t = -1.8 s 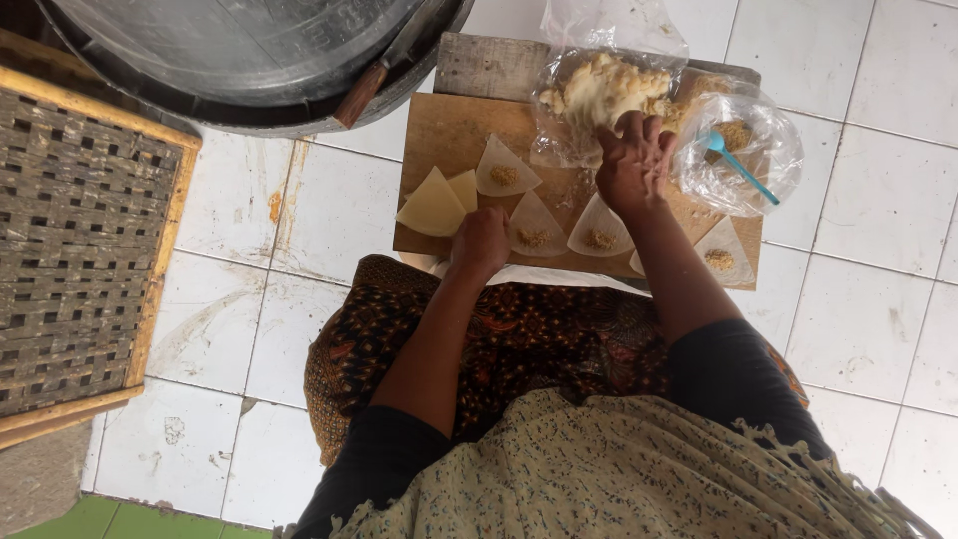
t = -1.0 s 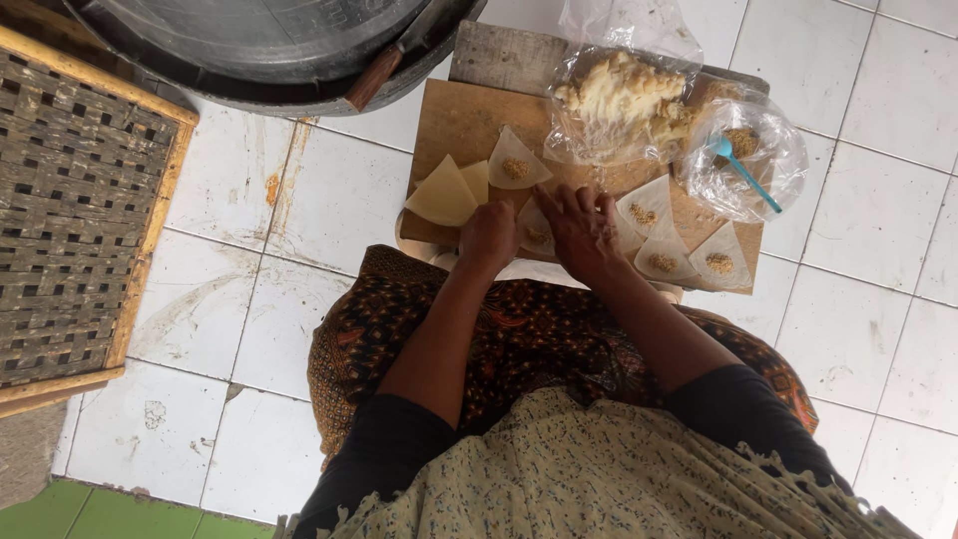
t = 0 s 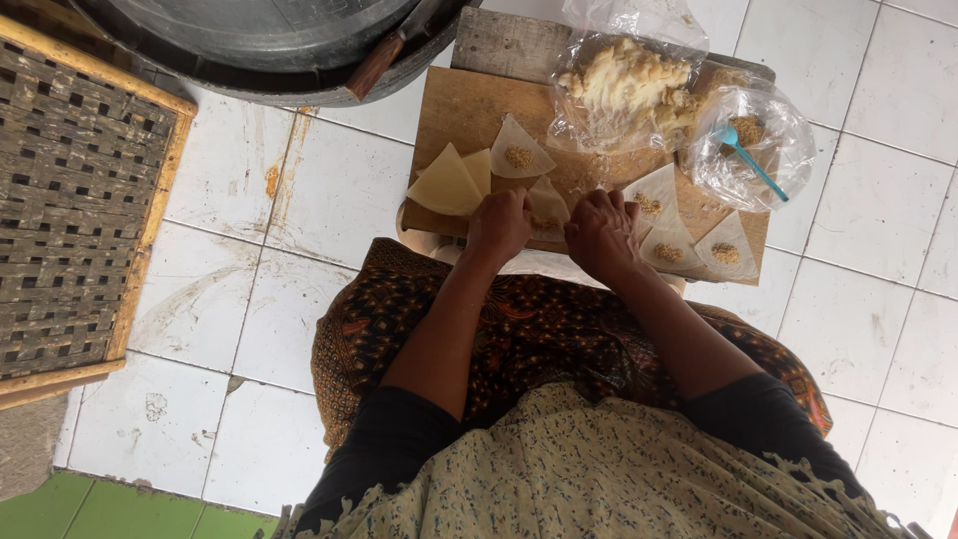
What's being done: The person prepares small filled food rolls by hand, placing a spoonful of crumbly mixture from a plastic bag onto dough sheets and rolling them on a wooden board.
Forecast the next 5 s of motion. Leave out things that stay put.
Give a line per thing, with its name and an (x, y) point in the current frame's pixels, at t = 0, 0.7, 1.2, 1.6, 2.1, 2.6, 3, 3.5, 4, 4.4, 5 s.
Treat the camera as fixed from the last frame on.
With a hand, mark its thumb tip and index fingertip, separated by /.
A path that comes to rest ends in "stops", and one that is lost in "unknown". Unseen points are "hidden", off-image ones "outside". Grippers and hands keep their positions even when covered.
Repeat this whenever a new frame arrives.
left hand: (522, 212)/(524, 208) (541, 218)/(533, 197) (537, 231)/(539, 225) (540, 212)/(542, 211) (534, 224)/(535, 224) (539, 223)/(539, 217) (537, 217)/(536, 215) (540, 219)/(539, 191) (540, 194)/(541, 177) (549, 223)/(538, 232) (496, 148)/(486, 140)
right hand: (568, 229)/(575, 228) (569, 238)/(556, 223) (562, 215)/(561, 211) (566, 223)/(555, 216) (561, 224)/(560, 227) (564, 228)/(558, 222) (564, 229)/(557, 211) (554, 225)/(551, 191) (554, 208)/(554, 177) (552, 233)/(564, 230) (572, 192)/(578, 183)

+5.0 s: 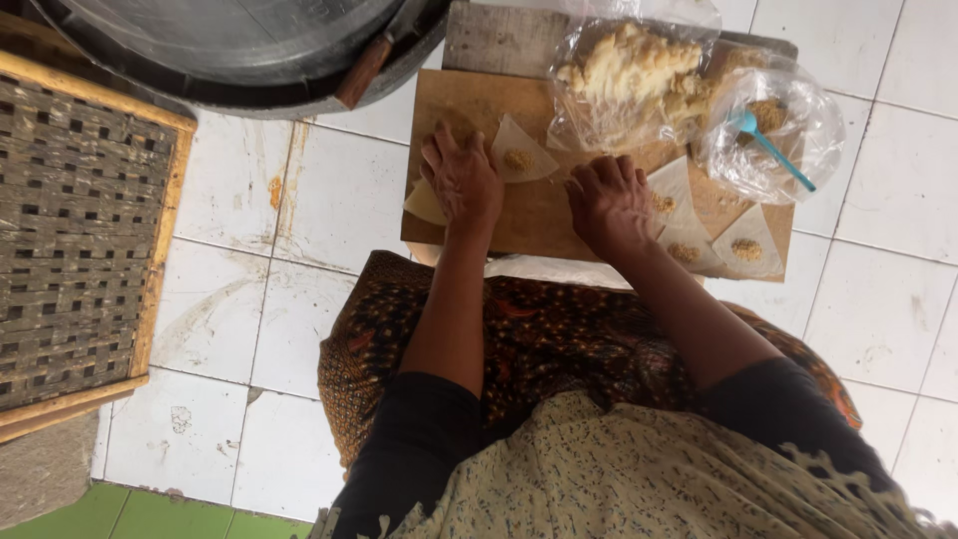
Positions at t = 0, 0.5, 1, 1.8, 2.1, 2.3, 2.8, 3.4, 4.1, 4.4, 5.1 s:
left hand: (488, 145)/(478, 136) (494, 152)/(486, 157) (503, 158)/(501, 163) (506, 162)/(499, 155) (503, 162)/(500, 158) (503, 164)/(500, 159) (500, 164)/(502, 161) (499, 166)/(503, 158) (497, 160)/(500, 145) (509, 162)/(509, 162) (500, 157)/(502, 156)
right hand: (571, 187)/(577, 177) (552, 160)/(558, 156) (547, 160)/(555, 150) (553, 158)/(556, 151) (545, 163)/(555, 149) (547, 157)/(553, 149) (543, 153)/(547, 143) (543, 148)/(553, 143) (542, 172)/(526, 161) (537, 168)/(530, 163) (536, 153)/(528, 151)

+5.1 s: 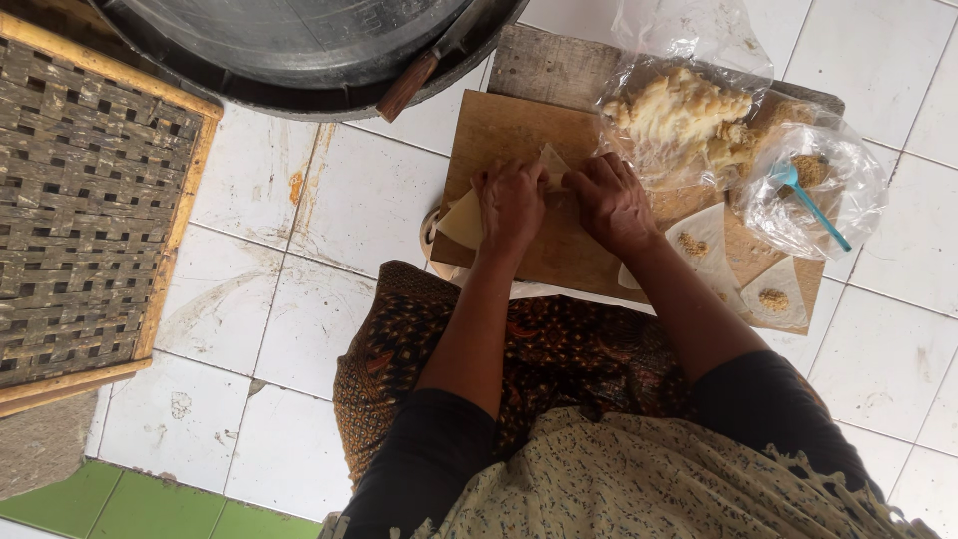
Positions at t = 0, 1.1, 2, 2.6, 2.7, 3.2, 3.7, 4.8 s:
triangular dough wrapper with filling: (554, 172) (549, 176) (554, 165) (558, 158) (582, 171) hidden hidden hidden
triangular dough wrapper with filling: (627, 277) (627, 277) (627, 277) (627, 277) (627, 277) (627, 277) (702, 289) (681, 273)
left hand: (540, 183)/(542, 181) (540, 194)/(539, 184) (530, 185)/(534, 160) (531, 162)/(533, 149) (538, 157)/(539, 146) (642, 223)/(647, 215) (631, 272)/(605, 270) (623, 253)/(622, 247)
right hand: (578, 184)/(570, 180) (570, 188)/(561, 187) (546, 186)/(545, 151) (564, 164)/(569, 146) (584, 182)/(594, 156) (626, 335)/(629, 329) (695, 278)/(708, 269) (657, 276)/(667, 274)

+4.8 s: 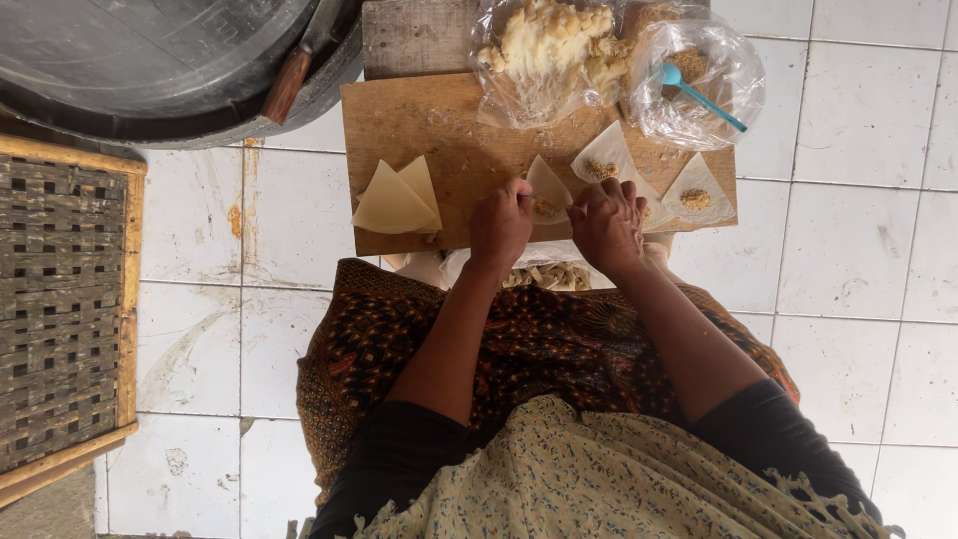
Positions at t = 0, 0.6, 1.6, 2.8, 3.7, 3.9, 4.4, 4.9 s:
triangular dough wrapper with filling: (546, 196) (548, 190) (545, 182) (528, 189) (524, 183) (529, 181) (527, 182) (533, 191)
left hand: (529, 197)/(527, 191) (540, 201)/(543, 187) (537, 199)/(536, 197) (542, 216)/(538, 217) (541, 216)/(544, 209) (542, 218)/(544, 210) (542, 217)/(544, 209) (543, 209)/(544, 210)
right hand: (570, 211)/(579, 206) (562, 220)/(557, 211) (566, 209)/(554, 199) (574, 143)/(558, 141) (576, 203)/(538, 179) (584, 204)/(542, 184) (590, 186)/(547, 192) (598, 204)/(558, 199)

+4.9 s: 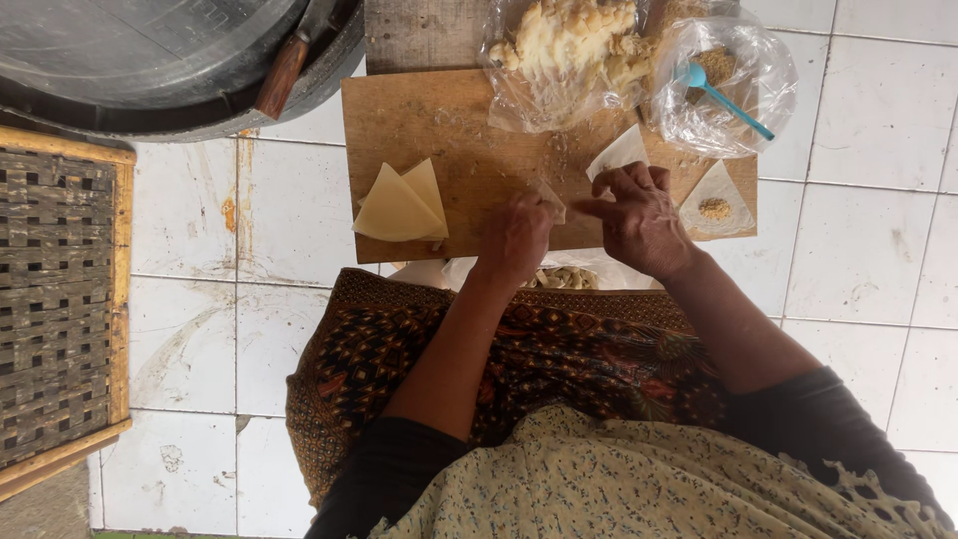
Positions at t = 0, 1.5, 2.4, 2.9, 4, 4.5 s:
triangular dough wrapper with filling: (549, 204) (568, 251) hidden hidden hidden hidden
triangular dough wrapper with filling: (620, 156) (620, 156) (620, 156) (621, 181) (560, 213) (561, 212)
left hand: (552, 213)/(554, 214) (518, 180)/(517, 176) (621, 311)/(611, 315) (604, 187)/(581, 171) (528, 221)/(522, 220) (539, 221)/(523, 218)
right hand: (612, 211)/(570, 205) (566, 258)/(567, 246) (577, 115)/(545, 69) (672, 178)/(650, 164) (600, 208)/(562, 165) (596, 195)/(557, 180)

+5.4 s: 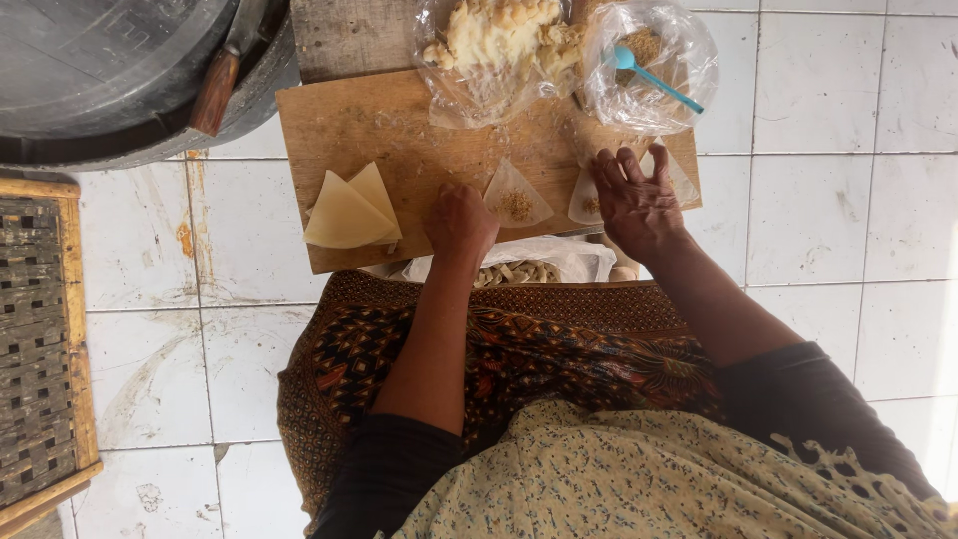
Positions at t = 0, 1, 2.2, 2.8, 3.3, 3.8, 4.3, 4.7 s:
left hand: (491, 215)/(470, 213) (486, 190)/(480, 196) (511, 210)/(509, 207) (507, 209)/(503, 208) (499, 203)/(501, 189) (501, 197)/(502, 190) (494, 196)/(498, 188) (502, 208)/(496, 180)
right hand: (616, 195)/(591, 158) (541, 207)/(527, 193) (524, 212)/(517, 203) (524, 201)/(531, 195) (520, 214)/(516, 202) (522, 201)/(515, 193) (518, 195)/(514, 188) (517, 219)/(510, 191)

